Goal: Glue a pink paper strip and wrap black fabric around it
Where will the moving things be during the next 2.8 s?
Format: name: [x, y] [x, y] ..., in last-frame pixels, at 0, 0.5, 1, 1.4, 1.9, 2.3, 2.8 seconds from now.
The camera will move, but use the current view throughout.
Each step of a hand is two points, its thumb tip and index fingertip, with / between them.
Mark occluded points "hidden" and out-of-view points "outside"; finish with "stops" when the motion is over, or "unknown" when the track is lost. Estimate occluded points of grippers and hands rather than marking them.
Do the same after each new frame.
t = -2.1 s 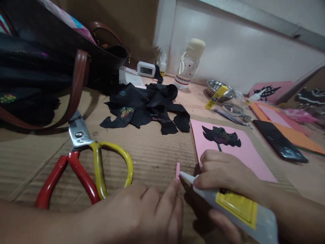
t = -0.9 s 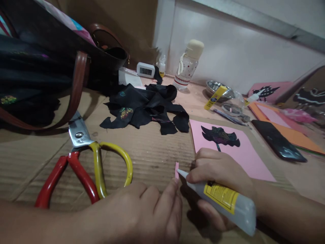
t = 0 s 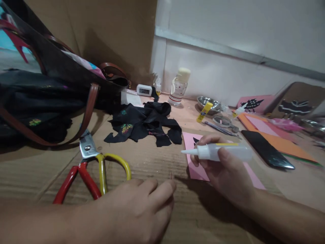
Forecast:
clear glue bottle with yellow label: [219, 152] [245, 192] [206, 198] [193, 170] [192, 171] [191, 176] [190, 193]
left hand: [163, 216]/[169, 211] [186, 157]/[184, 158] [169, 164]/[164, 165] [166, 164]/[167, 159] [165, 162]/[164, 166] [161, 162]/[158, 171] [150, 144]/[163, 141]
right hand: [217, 147]/[205, 145] [218, 196]/[217, 175] [193, 222]/[191, 174] [186, 180]/[185, 155] [186, 180]/[181, 159] [183, 187]/[178, 161] [188, 204]/[177, 182]

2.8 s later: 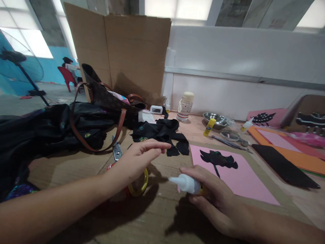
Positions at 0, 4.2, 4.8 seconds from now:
clear glue bottle with yellow label: [190, 185] [196, 167] [193, 166]
right hand: [191, 197]/[180, 174] [191, 160]/[189, 171] [187, 159]/[187, 170]

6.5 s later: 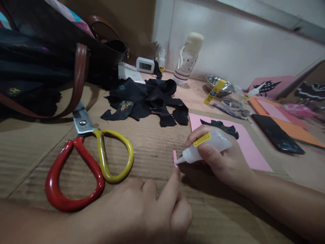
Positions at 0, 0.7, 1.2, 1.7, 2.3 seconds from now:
clear glue bottle with yellow label: [206, 146] [205, 142] [206, 135] [205, 143] [205, 133]
small pink paper strip: [175, 159] [175, 160] [180, 154] [175, 160] [176, 160]
left hand: [159, 212]/[171, 201] [157, 204]/[170, 198] [155, 208]/[170, 198] [157, 204]/[170, 198] [159, 199]/[171, 194]
right hand: [197, 143]/[191, 148] [195, 136]/[189, 145] [211, 114]/[192, 135] [198, 139]/[189, 147] [208, 112]/[191, 132]

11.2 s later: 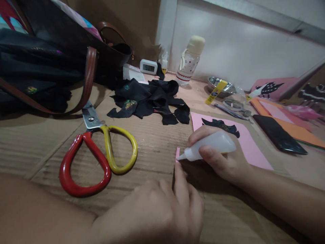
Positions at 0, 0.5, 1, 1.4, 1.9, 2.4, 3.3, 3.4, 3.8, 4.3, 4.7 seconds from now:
clear glue bottle with yellow label: [209, 146] [211, 146] [215, 142] [211, 132] [207, 136] [217, 135] [205, 133] [205, 133] [204, 133] [204, 133] [205, 138]
right hand: [194, 147]/[191, 149] [198, 146]/[193, 147] [204, 138]/[196, 144] [204, 123]/[197, 131] [194, 130]/[191, 138] [213, 123]/[201, 135] [198, 118]/[193, 134] [197, 118]/[193, 134] [197, 120]/[193, 135] [196, 120]/[192, 135] [196, 128]/[192, 141]

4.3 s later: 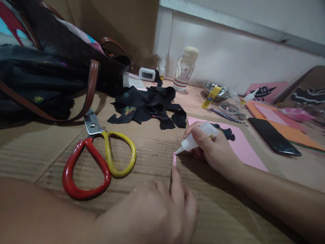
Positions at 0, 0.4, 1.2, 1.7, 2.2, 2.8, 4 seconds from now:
clear glue bottle with yellow label: [198, 137] [198, 141] [199, 137] [198, 139] [199, 140] [200, 146] [204, 149]
left hand: [172, 200]/[179, 186] [169, 198]/[178, 186] [172, 198]/[178, 187] [171, 199]/[177, 188] [171, 198]/[178, 187] [162, 182]/[167, 178] [176, 155]/[175, 147]
right hand: [189, 125]/[187, 139] [189, 132]/[187, 144] [191, 128]/[188, 137] [187, 132]/[185, 139] [189, 132]/[187, 141] [188, 143]/[186, 148] [198, 145]/[188, 151]

